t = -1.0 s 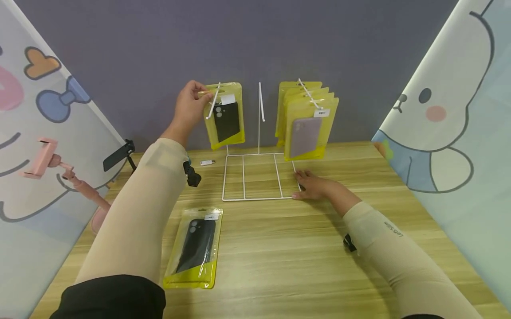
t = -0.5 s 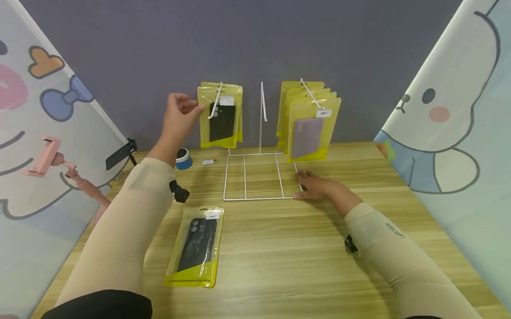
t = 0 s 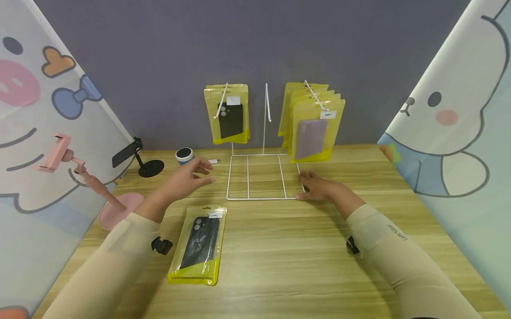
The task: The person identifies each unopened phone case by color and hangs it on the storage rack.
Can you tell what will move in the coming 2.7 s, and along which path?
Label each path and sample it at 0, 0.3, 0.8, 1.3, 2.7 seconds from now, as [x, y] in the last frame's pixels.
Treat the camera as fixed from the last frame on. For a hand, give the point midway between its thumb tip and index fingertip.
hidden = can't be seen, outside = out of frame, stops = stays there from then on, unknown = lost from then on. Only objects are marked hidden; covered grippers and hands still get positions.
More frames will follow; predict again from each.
black phone case in yellow pouch: [199, 244] [199, 244] [201, 242] [213, 203] [225, 131]
left hand: [209, 172] [198, 199] [192, 210] [196, 174] [207, 99]

